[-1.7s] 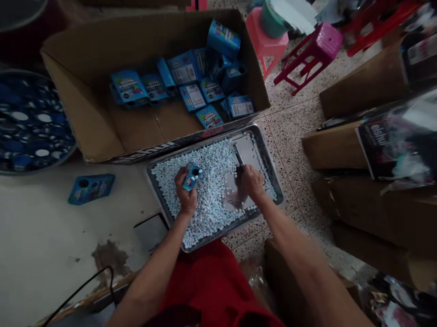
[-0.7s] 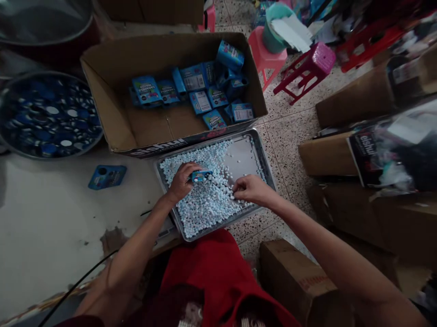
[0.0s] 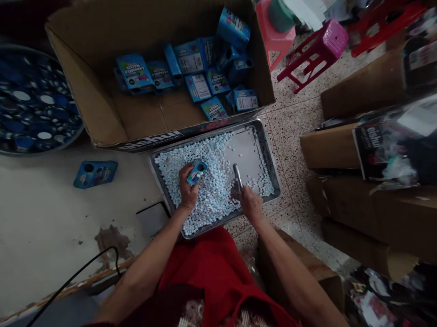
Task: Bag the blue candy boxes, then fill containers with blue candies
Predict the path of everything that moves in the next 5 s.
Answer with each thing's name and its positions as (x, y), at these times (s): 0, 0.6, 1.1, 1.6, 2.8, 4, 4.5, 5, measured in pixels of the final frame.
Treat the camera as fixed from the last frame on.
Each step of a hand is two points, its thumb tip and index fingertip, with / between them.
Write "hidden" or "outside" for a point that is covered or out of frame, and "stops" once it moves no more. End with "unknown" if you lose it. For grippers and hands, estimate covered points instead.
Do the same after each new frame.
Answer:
metal scoop: (238, 179) (227, 188) (222, 188) (220, 190) (224, 178) (244, 159) (224, 171) (240, 174)
blue candy container: (197, 173) (201, 162) (200, 172) (196, 176) (181, 174) (117, 180) stops
left hand: (199, 176)/(193, 167) (205, 167)/(201, 157) (190, 179)/(201, 167) (193, 184)/(195, 174) (184, 180)/(179, 171) (174, 205)/(157, 200) (219, 177)/(209, 170) (223, 103)/(211, 101)
right hand: (244, 194)/(243, 193) (233, 202)/(230, 199) (241, 197)/(235, 196) (239, 201)/(234, 202) (233, 187)/(230, 183) (253, 168)/(250, 163) (233, 185)/(226, 180) (248, 185)/(239, 177)

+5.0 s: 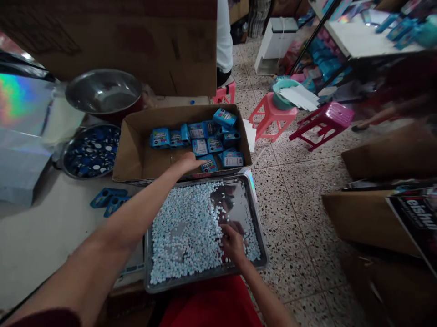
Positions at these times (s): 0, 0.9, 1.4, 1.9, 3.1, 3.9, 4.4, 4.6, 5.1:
metal scoop: (221, 224) (220, 239) (196, 236) (180, 231) (215, 222) (194, 241) (186, 239) (190, 238) (220, 206)
blue candy container: (208, 163) (170, 195) (185, 212) (184, 214) (179, 211) (178, 219) (179, 223) (180, 222) (185, 211)
left hand: (207, 162)/(197, 160) (165, 199)/(163, 197) (174, 211)/(176, 215) (170, 220)/(175, 221) (184, 214)/(175, 205) (173, 223)/(177, 213) (172, 229)/(181, 216) (172, 229)/(180, 217) (189, 213)/(180, 206)
right hand: (226, 240)/(219, 228) (235, 256)/(222, 242) (214, 249)/(203, 242) (189, 236)/(186, 236) (217, 239)/(215, 237) (203, 252)/(200, 250) (196, 257)/(194, 254) (202, 256)/(200, 255) (222, 215)/(221, 214)

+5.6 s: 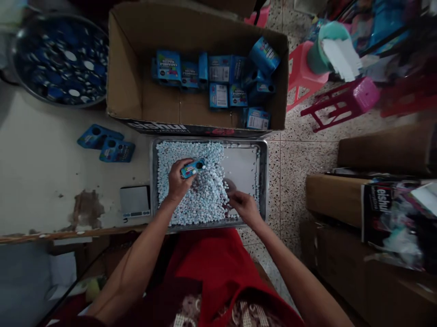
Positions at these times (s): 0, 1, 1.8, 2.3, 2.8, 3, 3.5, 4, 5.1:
metal scoop: (224, 193) (206, 194) (232, 194) (248, 182) (231, 160) (217, 182) (228, 190) (236, 192) (204, 190)
blue candy container: (193, 168) (185, 178) (172, 168) (127, 160) (124, 154) stops
blue candy container: (257, 120) (257, 120) (257, 120) (257, 120) (257, 120) (257, 120) (257, 118) (226, 112) (184, 171)
left hand: (196, 172)/(194, 163) (180, 183)/(184, 175) (175, 173)/(170, 164) (128, 166)/(111, 167) (175, 178)/(162, 169) (213, 176)/(208, 163) (255, 119)/(253, 99) (231, 118)/(226, 91) (179, 182)/(182, 168)
right hand: (231, 202)/(226, 197) (227, 206)/(220, 207) (240, 204)/(238, 203) (249, 196)/(251, 193) (234, 175)/(236, 173) (220, 190)/(217, 189) (227, 200)/(224, 198) (238, 200)/(235, 197) (220, 202)/(214, 200)

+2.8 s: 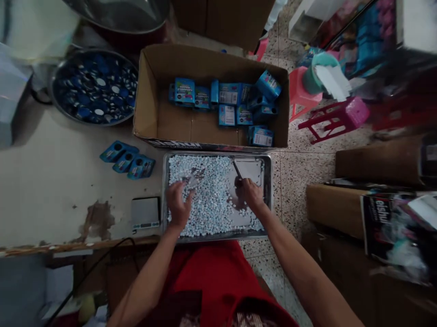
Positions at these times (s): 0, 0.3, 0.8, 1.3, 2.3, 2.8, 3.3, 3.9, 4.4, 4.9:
metal scoop: (238, 174) (225, 194) (236, 202) (245, 205) (215, 203) (208, 200) (244, 194) (230, 200) (230, 204) (229, 204)
blue candy container: (262, 137) (262, 137) (263, 136) (237, 133) (194, 183) (193, 186) (180, 199) (216, 184) (207, 186) (209, 185)
left hand: (188, 191)/(176, 182) (223, 189)/(217, 176) (262, 139)/(260, 121) (244, 141)/(240, 119) (191, 195)/(195, 182) (188, 194)/(193, 184) (184, 206)/(174, 200) (220, 191)/(211, 185) (210, 193)/(206, 183) (208, 193)/(208, 182)
right hand: (242, 188)/(243, 186) (228, 202)/(225, 201) (235, 213)/(232, 210) (247, 213)/(244, 210) (232, 215)/(225, 212) (222, 208)/(219, 209) (250, 209)/(249, 206) (232, 210)/(228, 205) (243, 219)/(238, 216) (238, 215)/(234, 210)

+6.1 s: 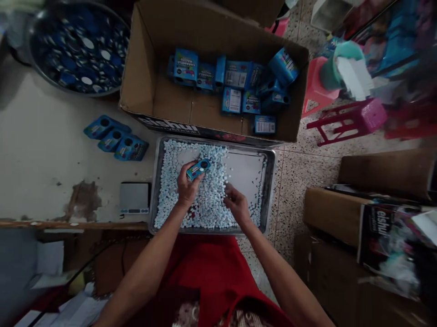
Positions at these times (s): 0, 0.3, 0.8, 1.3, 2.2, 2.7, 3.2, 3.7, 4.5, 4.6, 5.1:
metal scoop: (230, 180) (220, 191) (217, 194) (229, 200) (199, 195) (191, 199) (241, 191) (219, 185) (214, 191) (216, 197) (194, 199)
blue candy container: (199, 169) (195, 172) (197, 178) (186, 180) (175, 177) (167, 183) (83, 179) (85, 151) stops
blue candy container: (221, 70) (221, 70) (221, 70) (221, 70) (221, 70) (221, 70) (221, 70) (221, 70) (157, 126) (164, 157) (176, 171)
left hand: (204, 174)/(197, 165) (197, 178)/(195, 168) (196, 184)/(197, 173) (190, 187)/(187, 177) (172, 183)/(173, 173) (165, 190)/(162, 180) (88, 182)/(70, 179) (130, 124)/(116, 113) (160, 153)/(152, 116) (167, 171)/(154, 149) (167, 184)/(172, 168)

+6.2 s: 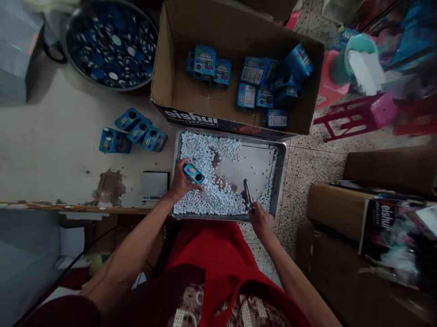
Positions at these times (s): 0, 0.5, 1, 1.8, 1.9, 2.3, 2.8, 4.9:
metal scoop: (248, 193) (225, 180) (225, 178) (226, 175) (226, 175) (246, 157) (233, 173) (238, 189)
blue candy container: (193, 174) (203, 170) (209, 161) (207, 165) (207, 165) (201, 152) (212, 159) (213, 159)
left hand: (203, 188)/(187, 160) (206, 173)/(195, 170) (209, 165)/(203, 158) (204, 169)/(203, 161) (204, 169)/(203, 161) (206, 156)/(196, 145) (217, 163)/(207, 157) (215, 163)/(214, 154)
right hand: (254, 209)/(253, 208) (224, 196)/(223, 194) unknown

